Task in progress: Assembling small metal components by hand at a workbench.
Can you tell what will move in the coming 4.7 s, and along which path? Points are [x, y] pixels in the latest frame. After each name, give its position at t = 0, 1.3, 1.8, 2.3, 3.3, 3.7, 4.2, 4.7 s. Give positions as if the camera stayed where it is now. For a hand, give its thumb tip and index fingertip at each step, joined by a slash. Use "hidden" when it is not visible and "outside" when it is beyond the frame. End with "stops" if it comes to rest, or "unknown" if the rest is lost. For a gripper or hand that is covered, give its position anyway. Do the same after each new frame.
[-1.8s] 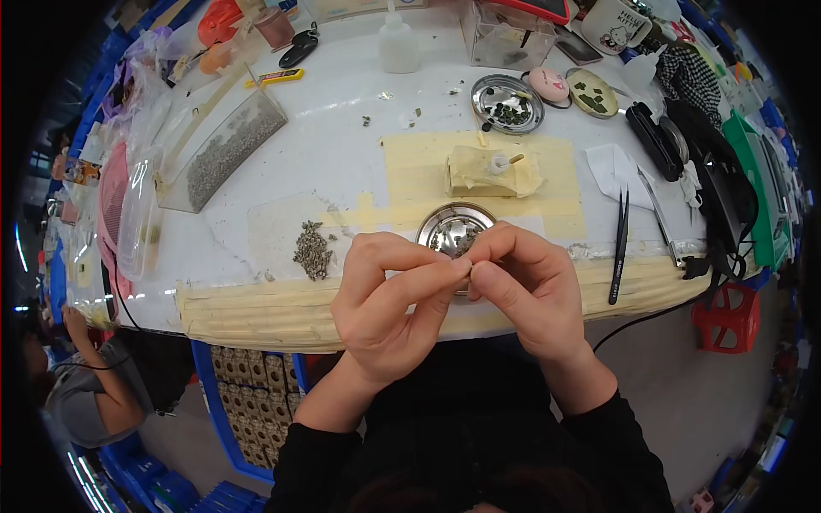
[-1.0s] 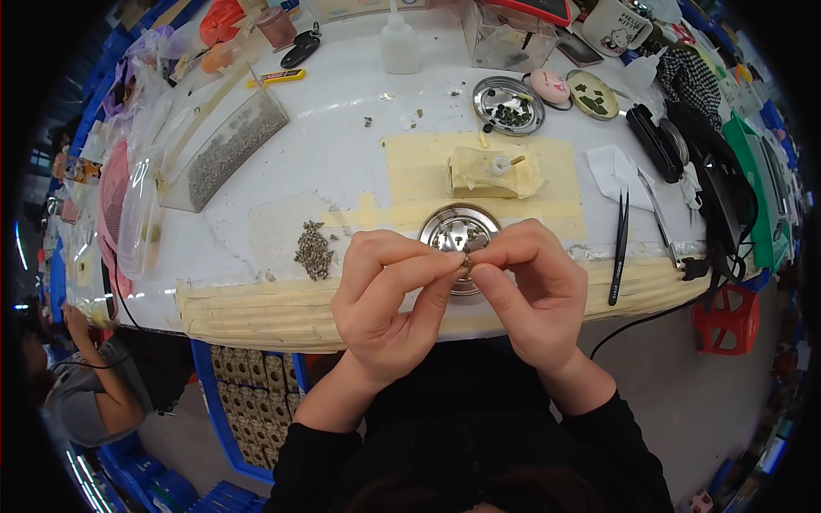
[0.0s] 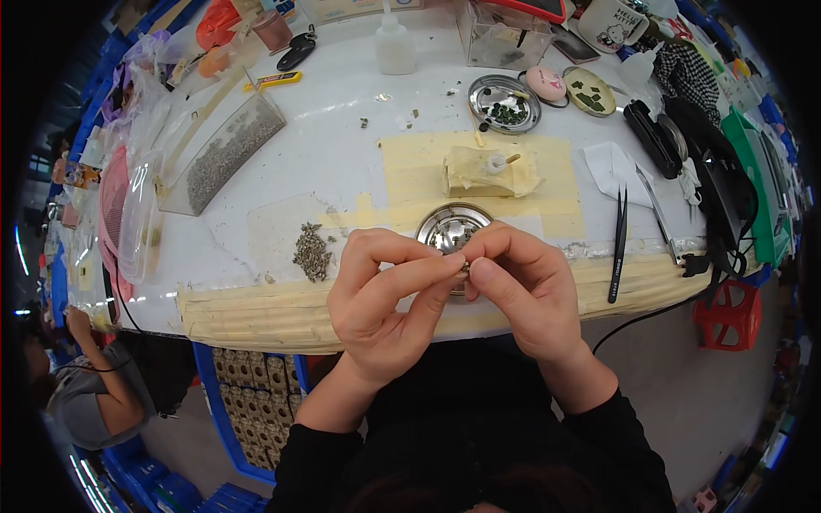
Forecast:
small metal component: [466, 267] [452, 258] [439, 255] [449, 254] [447, 257] stops
needle applicator with tan handle: [511, 159] [511, 159] [512, 155] [497, 245] [492, 241] [528, 158] [510, 158] [510, 158]
right hand: [475, 273]/[456, 261] [548, 193]/[555, 170] [520, 170]/[530, 158] [517, 241]/[508, 224] [523, 233]/[506, 220] [539, 152]/[547, 152] [474, 257]/[471, 232] [453, 280]/[453, 256]

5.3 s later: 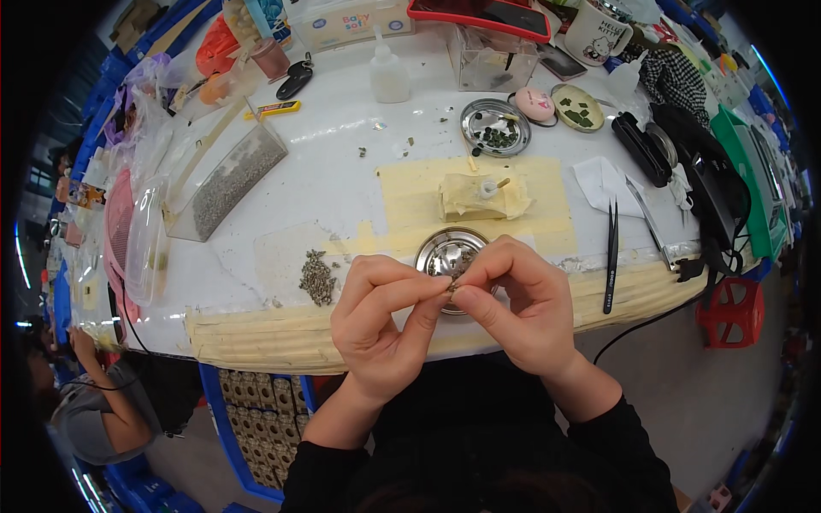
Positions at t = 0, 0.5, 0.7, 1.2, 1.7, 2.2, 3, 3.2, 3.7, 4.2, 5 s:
small metal component: [453, 287] [453, 289] [454, 288] [452, 287] [454, 278] [466, 287] [455, 283] [452, 281] [463, 285] [464, 280] [470, 271]
left hand: [447, 292]/[442, 277] [446, 295]/[441, 279] [446, 294]/[444, 279] [445, 293]/[440, 277] [444, 288]/[442, 273] [453, 294]/[456, 280] [443, 290]/[444, 276] [443, 288]/[440, 273] [451, 292]/[453, 278] [451, 288]/[453, 274] [459, 280]/[459, 270]
right hand: [457, 296]/[463, 289] [453, 306]/[446, 284] [456, 299]/[455, 286] [457, 303]/[455, 280] [463, 302]/[466, 280] [467, 293]/[467, 284] [457, 297]/[463, 279] [459, 304]/[461, 284] [461, 300]/[461, 285] [461, 294]/[468, 274] [475, 279]/[474, 263]

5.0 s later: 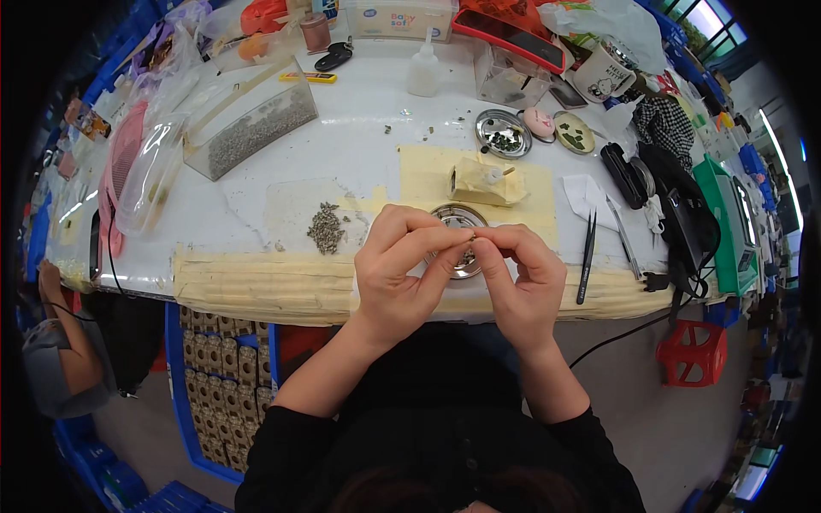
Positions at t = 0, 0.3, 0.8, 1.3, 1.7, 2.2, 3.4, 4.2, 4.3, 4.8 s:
small metal component: [472, 239] [478, 245] [472, 242] [471, 256] [460, 259] [468, 267] [463, 291] hidden hidden hidden
left hand: [461, 246]/[464, 234] [464, 252]/[469, 240] [459, 251]/[463, 235] [457, 260]/[457, 240] [446, 265]/[452, 244] [456, 272]/[464, 256] [448, 297]/[459, 279] [410, 260]/[411, 249] [400, 255]/[400, 244] [341, 227]/[342, 214]
right hand: [475, 246]/[475, 233] [480, 252]/[474, 241] [476, 257]/[480, 238] [473, 265]/[468, 251] [463, 264]/[456, 251] [471, 274]/[470, 260] [461, 296]/[455, 280] [502, 261]/[502, 252] stops

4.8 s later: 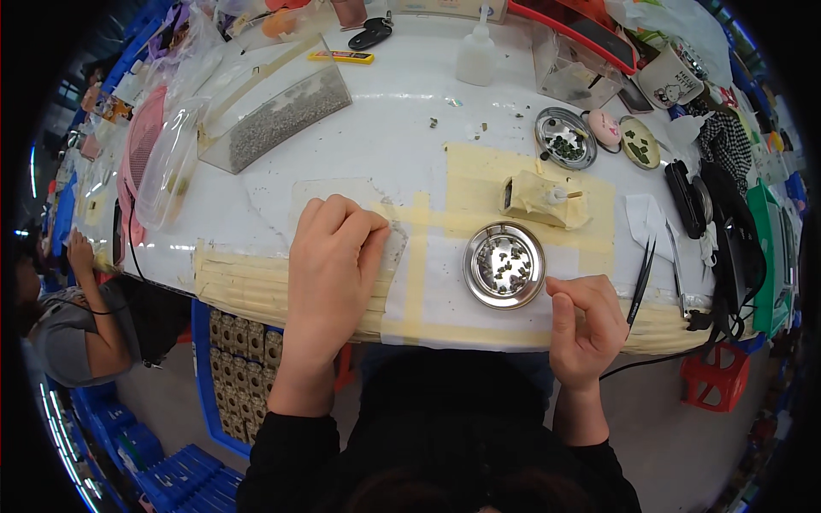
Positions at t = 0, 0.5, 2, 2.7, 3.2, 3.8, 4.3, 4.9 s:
small metal component: hidden hidden [483, 298] [487, 299] [488, 303] [489, 300] [493, 300] [477, 251]
left hand: [376, 233]/[378, 220] [468, 255]/[492, 248] [480, 312]/[477, 301] [475, 304]/[484, 287] [475, 308]/[485, 291] [473, 303]/[482, 290] [478, 300]/[486, 290] [470, 261]/[468, 241]
right hand: [553, 289]/[554, 282] [511, 306]/[524, 299] [493, 303]/[499, 296] [497, 303]/[499, 297] [496, 307]/[496, 300] [495, 304]/[497, 298] [501, 301]/[504, 296] [546, 261]/[549, 234]

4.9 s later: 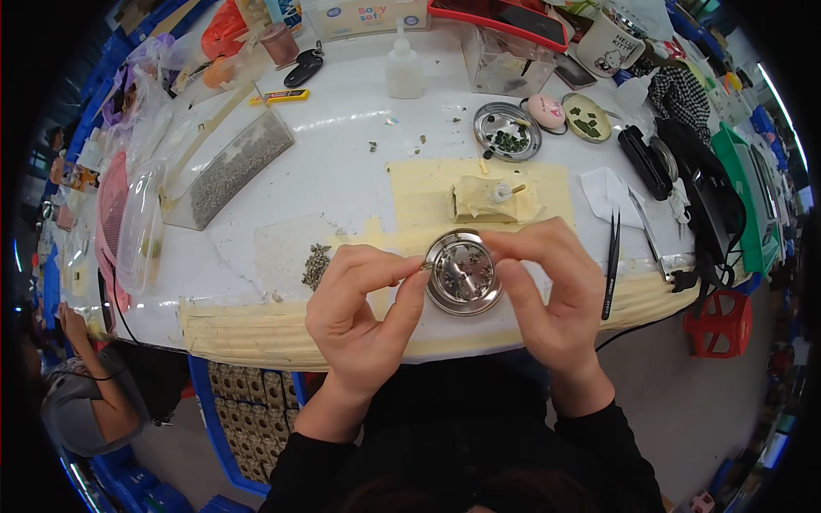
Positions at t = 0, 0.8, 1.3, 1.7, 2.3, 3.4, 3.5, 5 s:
small metal component: [427, 267] [449, 287] [446, 283] [445, 282] [439, 275] [445, 277] [448, 279] hidden
needle applicator with tan handle: [517, 190] [517, 190] [517, 190] [517, 190] [512, 188] [542, 229] [506, 263] [488, 268]
left hand: [423, 277]/[415, 260] [437, 291]/[441, 275] [433, 291]/[433, 273] stops
right hand: [498, 262]/[494, 235] [452, 293]/[447, 288] [459, 294]/[460, 277] [475, 298]/[480, 286] [519, 197]/[525, 183] [543, 229]/[549, 221] [521, 262]/[511, 247] [504, 266]/[499, 252]

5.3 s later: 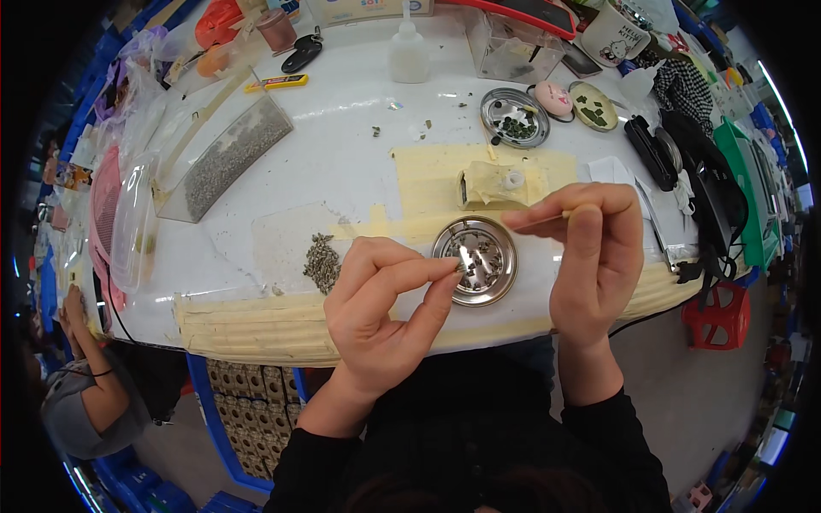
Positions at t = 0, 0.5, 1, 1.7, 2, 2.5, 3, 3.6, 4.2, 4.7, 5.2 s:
small metal component: [460, 268] [448, 252] [473, 281] [467, 265] [476, 284] [480, 273] [473, 282] [475, 282] [478, 279] [480, 288] [477, 288]
needle applicator with tan handle: [558, 215] [519, 164] [529, 176] stops
left hand: [447, 276]/[444, 259] [439, 264]/[434, 249] [457, 287]/[464, 273] [450, 272]/[451, 259] [460, 288]/[468, 275] [467, 284]/[469, 268] [461, 287]/[460, 273] [459, 286]/[460, 278] [459, 283]/[464, 274] [448, 297]/[472, 273] [460, 294]/[468, 282]
right hand: [570, 207]/[558, 202] [530, 165]/[536, 156] [476, 278]/[472, 281] [474, 277]/[483, 263] [478, 286]/[473, 273] [485, 271]/[485, 269] [482, 270]/[470, 274] [481, 281]/[472, 275] [483, 280]/[477, 273] [488, 284]/[480, 282] [481, 282]/[478, 283]

